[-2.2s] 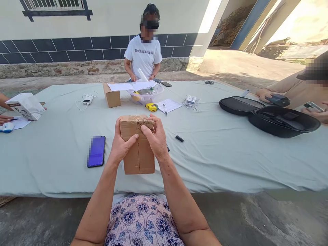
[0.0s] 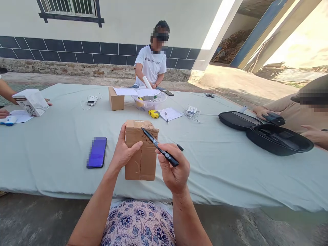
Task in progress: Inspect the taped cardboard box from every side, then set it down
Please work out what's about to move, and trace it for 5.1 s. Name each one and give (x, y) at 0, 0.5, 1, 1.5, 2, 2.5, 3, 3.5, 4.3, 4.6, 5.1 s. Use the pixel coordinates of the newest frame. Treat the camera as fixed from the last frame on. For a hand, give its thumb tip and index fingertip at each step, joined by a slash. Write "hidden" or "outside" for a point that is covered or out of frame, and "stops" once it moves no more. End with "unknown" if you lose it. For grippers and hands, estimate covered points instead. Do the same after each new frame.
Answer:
taped cardboard box with scribbles: (141, 151) (141, 151) (141, 151) (141, 151) (141, 151) (141, 151) (141, 150) (141, 135) (140, 130) stops
black marker pen: (160, 147) (167, 153) (172, 149) (192, 150) (176, 154) (173, 140) (166, 147) (170, 145) stops
smartphone with purple screen: (97, 152) (97, 152) (97, 152) (97, 152) (97, 152) (97, 152) (97, 152) (97, 152) (97, 152) (98, 151) (107, 151)
left hand: (141, 141)/(128, 122) (141, 142)/(129, 122) (142, 142)/(129, 121) (142, 142)/(128, 122) (142, 142)/(128, 122) (141, 142)/(125, 121) (139, 143)/(127, 127) (138, 145)/(133, 137) (95, 147)/(89, 141) (89, 150)/(86, 156) (98, 150)/(99, 155)
right hand: (159, 154)/(157, 147) (167, 156)/(164, 153) (168, 154)/(166, 148) (192, 152)/(189, 149) (173, 155)/(171, 152) (170, 144)/(168, 140) (160, 149)/(159, 142) unknown

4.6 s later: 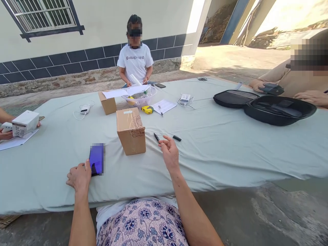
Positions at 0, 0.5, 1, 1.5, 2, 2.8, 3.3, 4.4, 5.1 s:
smartphone with purple screen: (97, 159) (106, 157) (109, 154) (107, 155) (94, 148) (135, 149) (136, 149) hidden (89, 162)
left hand: (87, 160)/(85, 165) (96, 158)/(99, 162) (100, 157)/(102, 155) (102, 156)/(102, 154) (88, 153)/(87, 148) (124, 153)/(126, 146) (124, 154)/(126, 148) unknown
right hand: (162, 143)/(162, 137) (162, 142)/(162, 137) (163, 143)/(163, 138) (164, 143)/(165, 138) (162, 144)/(161, 140) (139, 171)/(139, 160) (139, 170)/(138, 160) (147, 155)/(146, 151) (145, 155)/(145, 143)

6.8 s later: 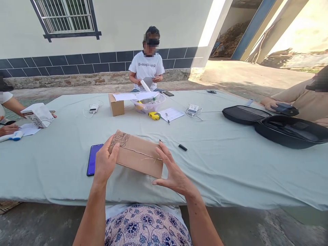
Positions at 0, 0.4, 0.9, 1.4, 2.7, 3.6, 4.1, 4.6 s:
taped cardboard box with scribbles: (137, 154) (135, 153) (138, 151) (146, 152) (143, 155) (141, 156) stops
left hand: (117, 142)/(115, 135) (114, 147)/(113, 141) (116, 147)/(113, 140) (122, 150)/(117, 143) (130, 154)/(112, 146) stops
right hand: (150, 181)/(154, 147) (155, 170)/(162, 143) (160, 166)/(166, 142) (157, 155)/(174, 137) (160, 159)/(165, 143) (160, 160)/(164, 144) (155, 159)/(165, 142) (149, 161)/(164, 141)

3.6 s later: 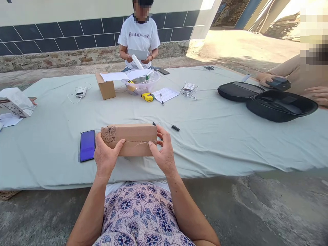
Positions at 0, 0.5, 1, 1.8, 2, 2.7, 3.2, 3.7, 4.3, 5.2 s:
taped cardboard box with scribbles: (129, 140) (129, 139) (129, 139) (129, 139) (129, 139) (132, 141) (131, 141) (128, 129) (132, 127) (133, 130)
left hand: (122, 139)/(102, 132) (123, 139)/(102, 132) (123, 140)/(103, 132) (122, 139)/(103, 132) (120, 139)/(103, 131) (118, 140)/(104, 132) (117, 141)/(106, 136) (108, 143)/(103, 145) (106, 143)/(106, 146) (108, 142)/(99, 130)
right hand: (151, 142)/(155, 126) (146, 142)/(156, 124) (140, 144)/(155, 122) (155, 141)/(155, 126) (156, 142)/(155, 126) (154, 141)/(155, 128) (151, 139)/(156, 132) (153, 139)/(158, 137) (158, 136)/(161, 130) (159, 137)/(161, 136)

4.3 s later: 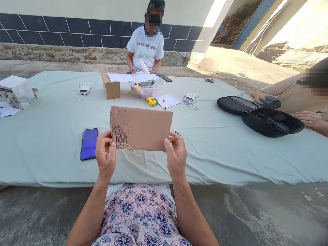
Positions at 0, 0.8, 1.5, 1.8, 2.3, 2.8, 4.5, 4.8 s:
taped cardboard box with scribbles: (141, 128) (141, 131) (143, 129) (144, 128) (140, 130) (138, 132) (136, 142) (137, 143)
left hand: (113, 142)/(113, 145) (114, 141)/(106, 128) (117, 141)/(114, 137) (118, 140)/(116, 139) (112, 140)/(110, 126) (112, 140)/(108, 125) (98, 133)/(109, 125) (95, 134)/(109, 125)
right hand: (165, 140)/(168, 134) (166, 141)/(168, 140) (172, 138)/(167, 137) (168, 138)/(166, 140) (164, 142)/(165, 133) (163, 142)/(164, 128) (172, 137)/(160, 127) (171, 138)/(160, 128)

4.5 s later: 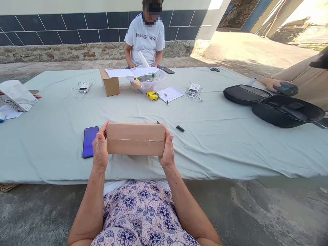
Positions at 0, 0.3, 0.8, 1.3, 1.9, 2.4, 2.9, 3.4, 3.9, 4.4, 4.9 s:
taped cardboard box with scribbles: (135, 139) (137, 140) (142, 141) (145, 135) (141, 126) (141, 128) (144, 124) (143, 125) (142, 126) (145, 122) (139, 123)
left hand: (96, 132)/(108, 122) (93, 133)/(108, 123) (115, 137)/(110, 122) (120, 138)/(114, 121) (119, 136)/(108, 124) (115, 139)/(107, 124) (112, 134)/(113, 134) (110, 133)/(113, 140) (110, 136)/(112, 133) (116, 139)/(113, 132) (116, 135)/(108, 124)
right hand: (173, 133)/(161, 123) (172, 133)/(161, 124) (163, 137)/(165, 126) (164, 138)/(171, 126) (163, 139)/(169, 128) (165, 137)/(171, 124) (177, 135)/(170, 132) (166, 137)/(167, 133) (165, 136)/(165, 130) (183, 134)/(167, 136) (158, 143)/(151, 139)

